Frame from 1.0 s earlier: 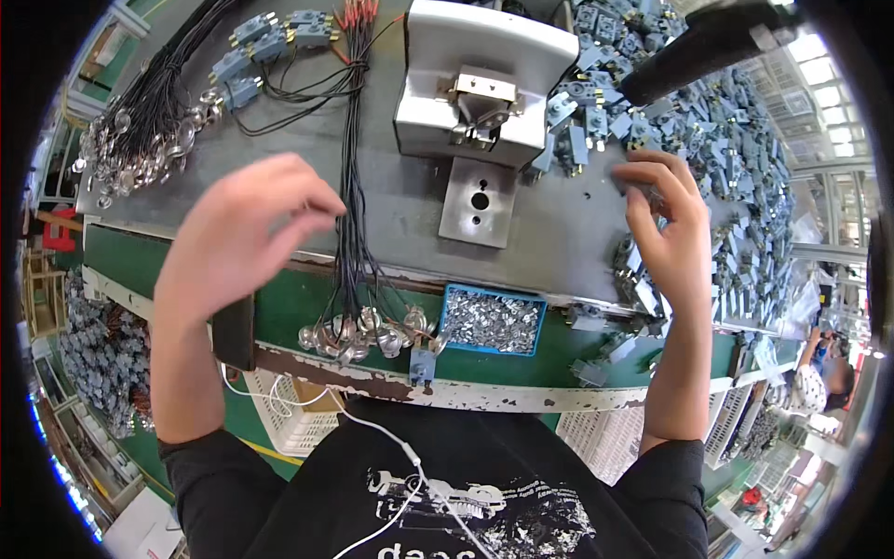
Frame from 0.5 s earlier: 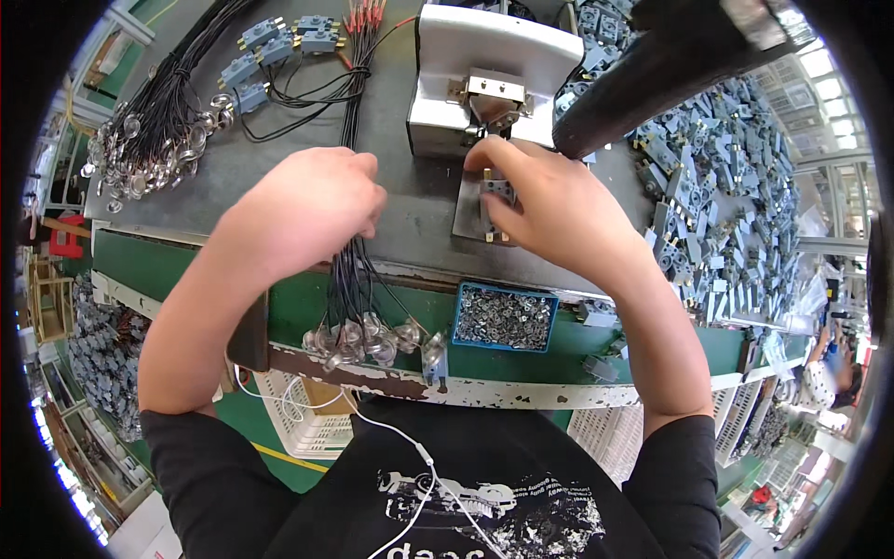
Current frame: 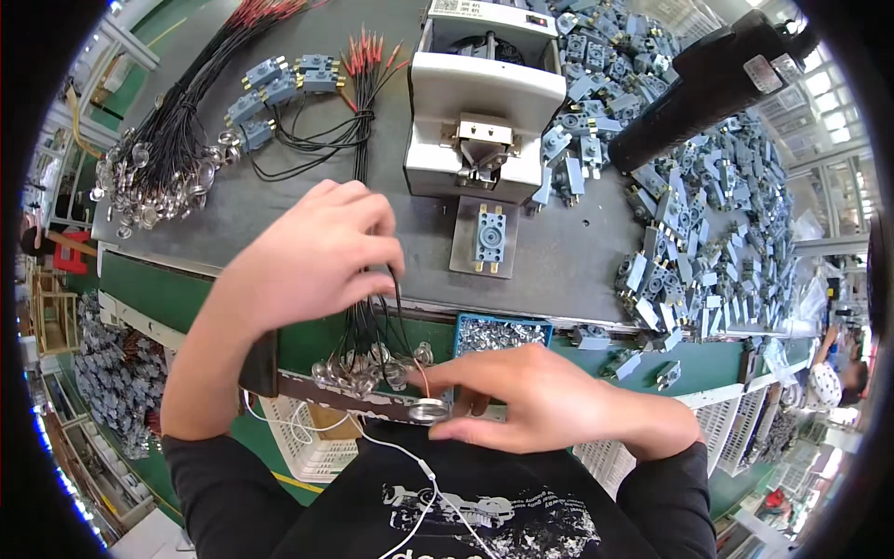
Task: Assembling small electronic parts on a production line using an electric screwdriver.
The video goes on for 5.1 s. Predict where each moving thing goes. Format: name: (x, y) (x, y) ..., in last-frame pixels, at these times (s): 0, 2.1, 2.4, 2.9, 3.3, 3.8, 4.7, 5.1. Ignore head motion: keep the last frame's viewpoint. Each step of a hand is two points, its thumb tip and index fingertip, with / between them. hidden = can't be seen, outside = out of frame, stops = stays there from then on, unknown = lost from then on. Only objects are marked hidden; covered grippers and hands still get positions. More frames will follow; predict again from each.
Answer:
black electric screwdriver: (705, 91) (705, 91) (705, 91) (705, 91) (666, 119) (665, 97) (688, 116) (642, 52)
round metal capsule with black lead: (427, 411) (495, 296) (477, 269) (479, 237) (481, 234) (454, 275) (486, 233) (490, 230)
left hand: (376, 284)/(384, 269) (438, 311)/(460, 322) (453, 295)/(458, 272) (466, 254)/(470, 235) (460, 249)/(469, 225) (426, 298)/(441, 277) (468, 255)/(466, 236) (471, 254)/(471, 234)
right hand: (440, 439)/(414, 377) (495, 310)/(473, 287) (530, 276)/(521, 259) (681, 95)/(779, 74) (628, 164)/(725, 63) (501, 253)/(495, 223) (612, 47)/(669, 23) (505, 2)/outside

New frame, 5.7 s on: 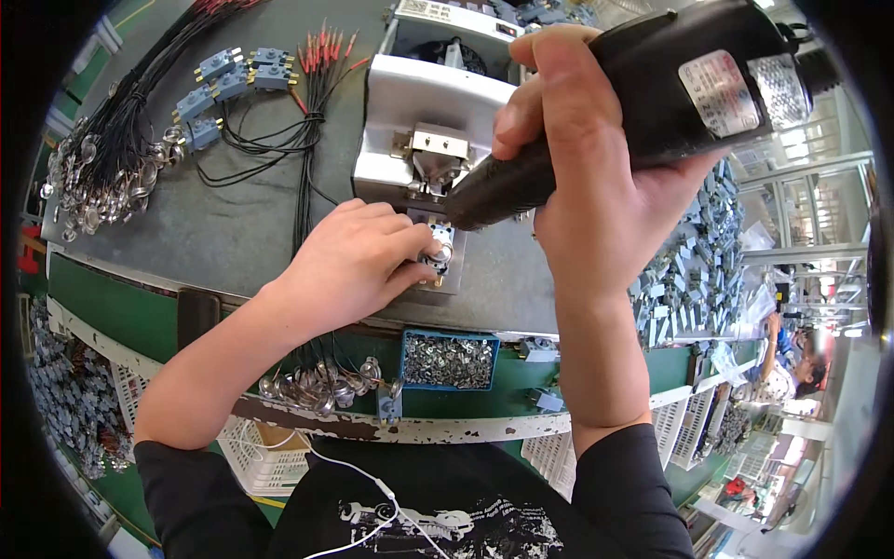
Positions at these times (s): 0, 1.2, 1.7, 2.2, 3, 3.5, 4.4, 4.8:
black electric screwdriver: (636, 112) (555, 115) (625, 160) (639, 173) (669, 204) (640, 209) (587, 155) (564, 132)
round metal capsule with black lead: (439, 253) (430, 253) (434, 250) (434, 250) (434, 250) (427, 256) (424, 253) (420, 248)
left hand: (422, 276)/(422, 254) (415, 276)/(414, 253) (418, 338)/(427, 330) (425, 379)/(436, 370) (416, 273)/(412, 264) (421, 275)/(414, 251) (408, 256)/(415, 240) (426, 266)/(425, 232)
right hand: (532, 69)/(569, 19) (417, 111)/(494, 33) (471, 146)/(560, 78) unknown

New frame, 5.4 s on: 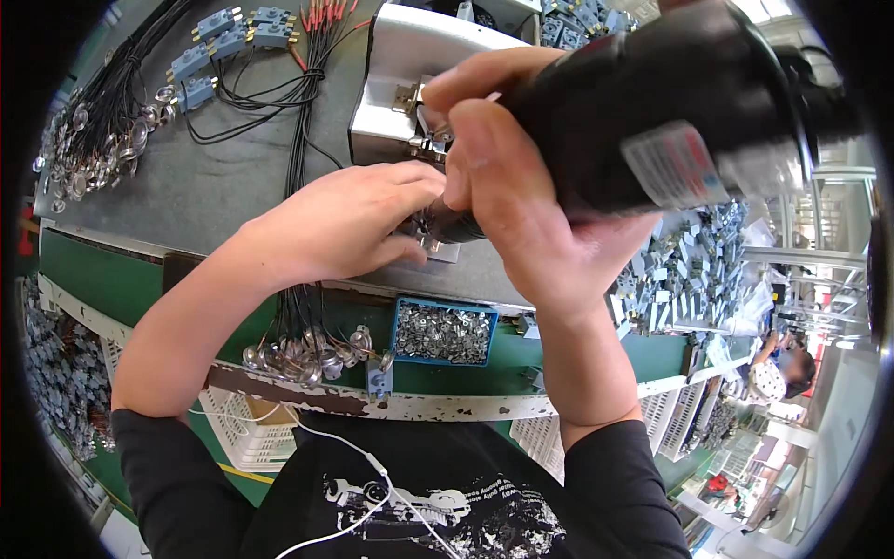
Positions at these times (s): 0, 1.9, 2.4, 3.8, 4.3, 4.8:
black electric screwdriver: (615, 126) (682, 114) (682, 114) (682, 114) (682, 114) (634, 74)
blue-grey switch housing: hidden (454, 212) (435, 208) stops
round metal capsule with black lead: hidden (410, 396) (431, 358) (502, 281) (437, 254) (475, 211)
left hand: (425, 242)/(439, 201) (328, 292)/(345, 275) (355, 300)/(370, 281) (387, 263)/(417, 270) (388, 294)/(405, 281) (411, 230)/(417, 211)
right hand: (468, 110)/(467, 85) (430, 216)/(454, 175) (422, 240)/(445, 181) (470, 290)/(447, 237) (475, 266)/(475, 234) (700, 85)/(750, 69)

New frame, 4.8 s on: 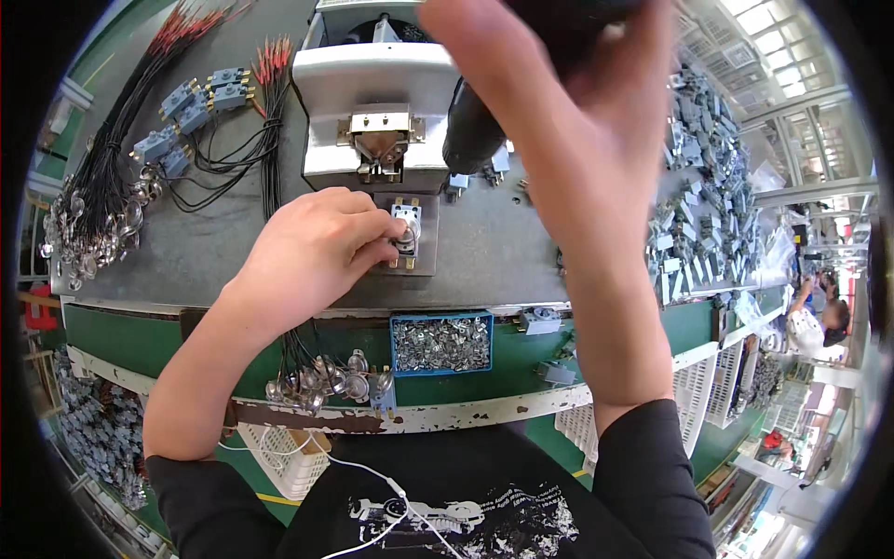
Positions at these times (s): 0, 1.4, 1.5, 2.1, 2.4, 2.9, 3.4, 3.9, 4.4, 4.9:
black electric screwdriver: (538, 42) (536, 37) (530, 41) (479, 50) (479, 68) (578, 123) outside (607, 54) (677, 172) (599, 165)
left hand: (387, 254)/(390, 234) (404, 260)/(392, 236) (405, 260)/(394, 236) (401, 258)/(393, 233) (400, 259)/(391, 234) (413, 357)/(416, 352) (431, 361)/(436, 353) (430, 373)/(446, 367) (397, 258)/(391, 250) (401, 258)/(398, 225)
right hand: (612, 26)/outside (364, 50)/outside (387, 60)/outside (347, 100)/(385, 30) (329, 124)/(392, 14) (363, 65)/outside outside (444, 6)/outside (621, 75)/(625, 7) (438, 119)/outside

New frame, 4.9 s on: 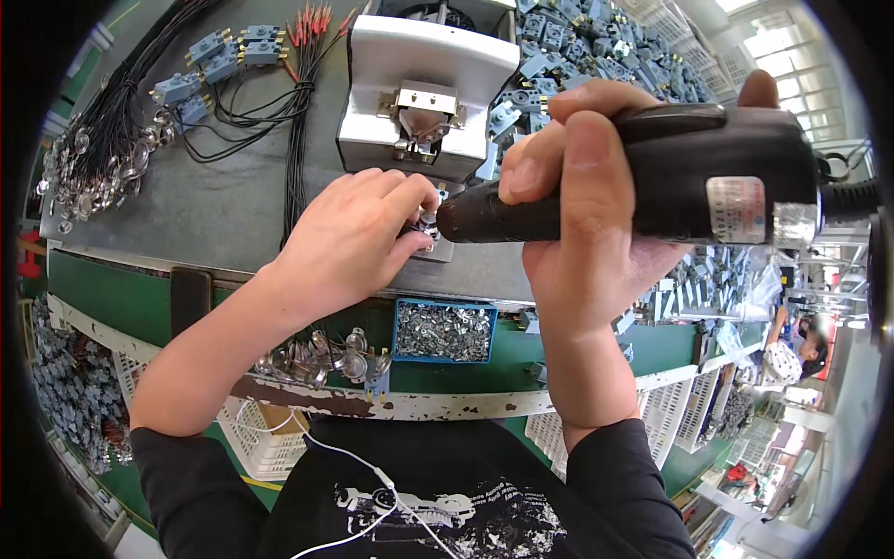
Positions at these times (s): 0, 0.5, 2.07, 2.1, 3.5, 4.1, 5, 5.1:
black electric screwdriver: (657, 175) (582, 89) (643, 52) stops
blue-grey switch housing: hidden hidden (481, 198) (467, 198) (431, 213) stops
round metal capsule with black lead: hidden hidden hidden hidden hidden hidden (381, 373) (390, 350)
bundle of black leads with metal capsules: (293, 203) (293, 203) (293, 203) (293, 203) (289, 222) (290, 219) (277, 238) (273, 245)
left hand: (420, 240)/(424, 206) (425, 243)/(432, 201) (285, 304)/(288, 289) (287, 304)/(290, 290) (283, 318)/(288, 310) (277, 304)/(303, 282) (243, 291)/(257, 291) (226, 283)/(242, 286)
right hand: (546, 104)/(611, 16) (468, 80)/(465, 64) (451, 211)/(477, 155) (439, 213)/(463, 160) (361, 376)/(325, 355) (395, 350)/(369, 326) (317, 305)/(328, 294) (346, 290)/(353, 277)

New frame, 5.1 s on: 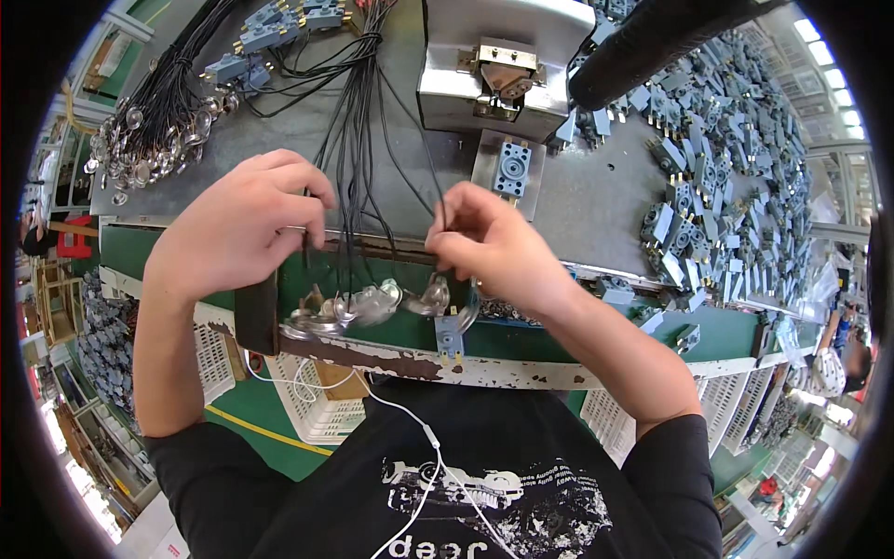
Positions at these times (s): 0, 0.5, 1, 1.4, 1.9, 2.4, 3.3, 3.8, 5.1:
black electric screwdriver: (657, 35) (657, 35) (657, 35) (657, 35) (657, 35) (657, 35) (657, 35) (728, 72) (671, 29)
round metal capsule with black lead: (465, 310) (455, 357) (586, 229) (574, 203) (540, 227) (564, 245) (514, 159) (508, 177) (508, 172)
bundle of black leads with metal capsules: (349, 196) (360, 161) (365, 126) stops
left hand: (295, 239)/(312, 241) (330, 260)/(360, 244) (468, 215)/(494, 195) (475, 211)/(503, 194) (471, 224)/(480, 206) (482, 234)/(511, 231) (494, 194)/(491, 161) (493, 194)/(492, 168) (494, 201)/(494, 173)
right hand: (422, 247)/(430, 234) (438, 255)/(412, 234) (537, 244)/(546, 219) (555, 225)/(571, 171) (549, 221)/(516, 212) (558, 265)/(541, 209) (642, 168)/(649, 145) outside outside

